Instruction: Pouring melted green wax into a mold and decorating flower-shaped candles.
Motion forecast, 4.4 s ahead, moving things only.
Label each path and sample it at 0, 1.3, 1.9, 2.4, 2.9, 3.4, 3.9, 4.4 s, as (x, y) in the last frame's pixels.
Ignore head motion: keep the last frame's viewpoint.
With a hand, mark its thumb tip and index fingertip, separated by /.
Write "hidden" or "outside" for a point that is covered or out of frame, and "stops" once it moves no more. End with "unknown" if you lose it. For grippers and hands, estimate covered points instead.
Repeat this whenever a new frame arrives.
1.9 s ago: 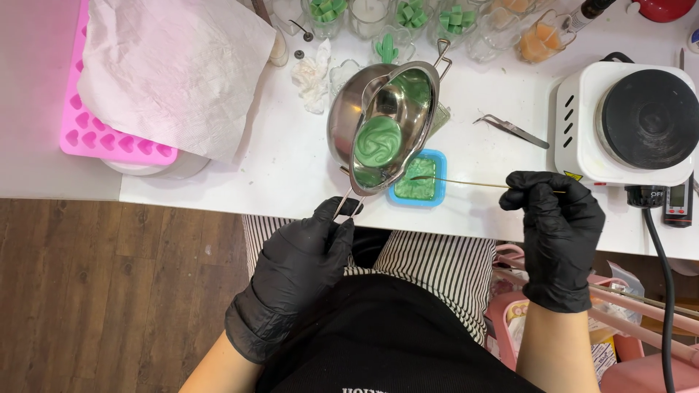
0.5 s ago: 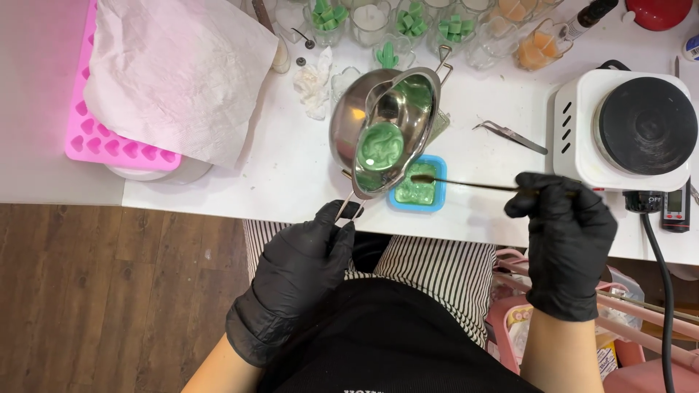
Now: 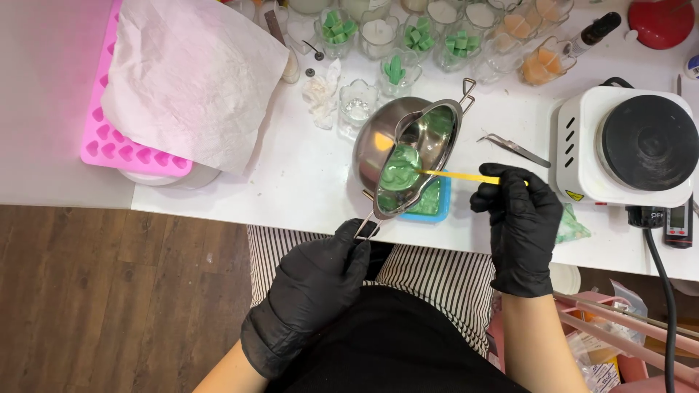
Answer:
stainless steel melting pot: (406, 151) (401, 149) (393, 138) (409, 148) (392, 139) (400, 145) (406, 142) (393, 132)
long gold spoon: (467, 177) (461, 180) (494, 191) (462, 178) (487, 196) (491, 173) (469, 182) (495, 194)
left hand: (365, 251)/(364, 224) (360, 252)/(359, 220) (356, 240)/(354, 212) (366, 250)/(364, 222) (356, 241)/(350, 214) (361, 248)/(357, 218) (366, 243)/(360, 214) (355, 234)/(352, 207)
right hand: (514, 177)/(499, 171) (514, 181)/(494, 176) (556, 192)/(538, 190) (510, 178)/(493, 174) (551, 203)/(534, 195) (533, 183)/(522, 172) (522, 187)/(507, 181) (554, 197)/(537, 194)

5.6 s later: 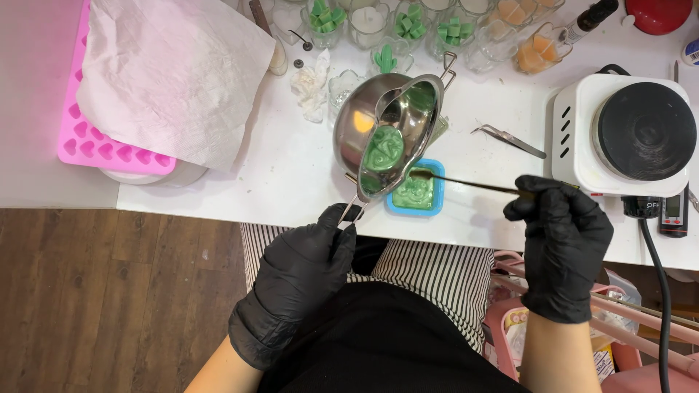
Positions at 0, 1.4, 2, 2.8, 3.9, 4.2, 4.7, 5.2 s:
stainless steel melting pot: (389, 131) (396, 133) (388, 131) (400, 134) (402, 132) (404, 133) (394, 125) (402, 132)
long gold spoon: (491, 188) (489, 167) (474, 184) (471, 167) (489, 163) (463, 179) (492, 198) (475, 169)
right hand: (547, 192)/(531, 185) (530, 174)/(519, 161) (533, 191)/(517, 186) (517, 173)/(502, 162) (528, 174)/(521, 159) (514, 181)/(498, 175) (549, 208)/(538, 197) (516, 182)/(509, 167)

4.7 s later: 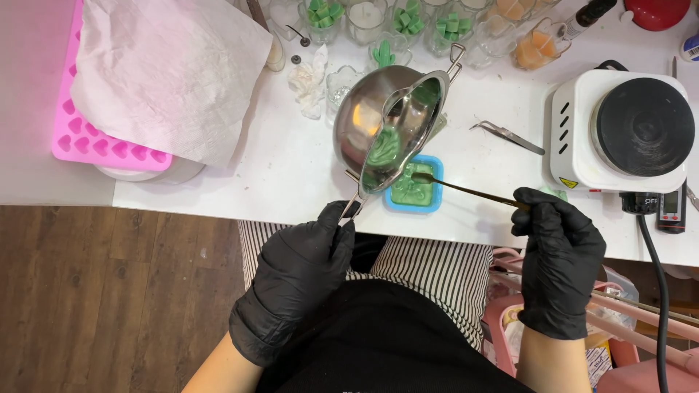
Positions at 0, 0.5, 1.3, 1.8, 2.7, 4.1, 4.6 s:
long gold spoon: (488, 196) (471, 168) (487, 200) (470, 169) (492, 189) (488, 174) (461, 181)
right hand: (544, 206)/(533, 195) (511, 180)/(504, 165) (536, 210)/(528, 199) (503, 178)/(498, 164) (546, 204)/(542, 193) (544, 188)/(537, 174) (509, 185)/(496, 179)

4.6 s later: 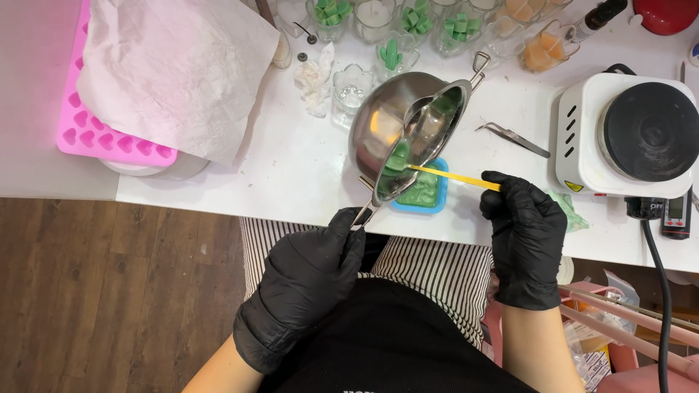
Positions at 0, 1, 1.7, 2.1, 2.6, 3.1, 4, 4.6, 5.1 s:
long gold spoon: (467, 180) (481, 176) (491, 204) (495, 180) (472, 184) (493, 203) (467, 179) (496, 206) (482, 168)
right hand: (515, 186)/(503, 179) (519, 182)/(508, 173) (549, 218)/(535, 209) (540, 194)/(522, 185) (520, 193)/(502, 186) (540, 216)/(527, 205) (505, 185)/(487, 177) (549, 217)/(534, 209) (519, 179)/(506, 165)

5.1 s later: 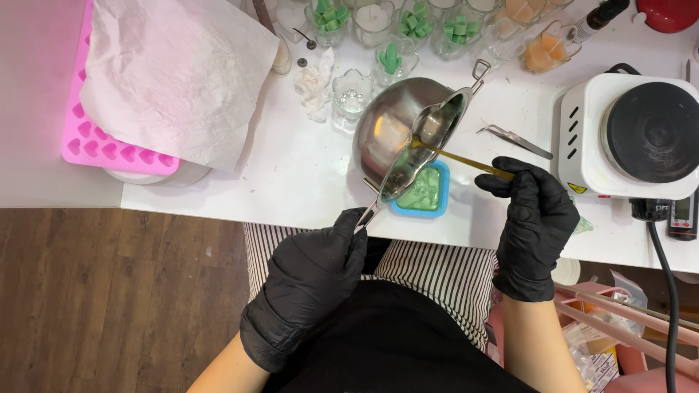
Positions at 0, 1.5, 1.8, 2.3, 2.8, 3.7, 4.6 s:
stainless steel melting pot: (411, 133) (414, 139) (412, 140) (414, 138) (417, 137) (417, 131) outside
long gold spoon: (484, 167) (497, 168) (478, 177) (474, 180) (499, 213) (504, 209) outside
left hand: (363, 240)/(359, 214) (365, 242)/(361, 218) (364, 243)/(359, 219) (365, 242)/(360, 215) (362, 240)/(363, 213) (363, 239)/(361, 211) (585, 243)/(586, 248)
right hand: (522, 178)/(508, 164) (530, 175)/(520, 165) (514, 179)/(503, 170) (520, 186)/(506, 177) (547, 226)/(540, 219) (561, 214)/(554, 204) outside

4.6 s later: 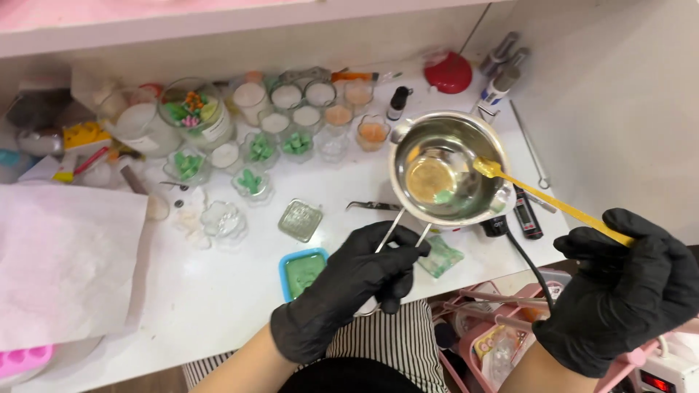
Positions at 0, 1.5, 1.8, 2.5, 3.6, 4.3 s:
stainless steel melting pot: (450, 169) (489, 156) stops
long gold spoon: (557, 204) hidden (572, 170) (571, 181) (533, 167) (557, 185)
flower-shaped glass cup: (188, 167) (201, 156) (250, 128) (481, 126) (467, 133) (465, 129)
bunch of green wax cubes: (187, 165) (195, 154) (241, 126) (487, 130) (473, 167) (472, 171)
left hand: (413, 250)/(423, 252) (218, 166)/(180, 142) (283, 146)/(228, 103) (467, 148)/(500, 99) (458, 164)/(492, 111) (454, 133)/(488, 120)

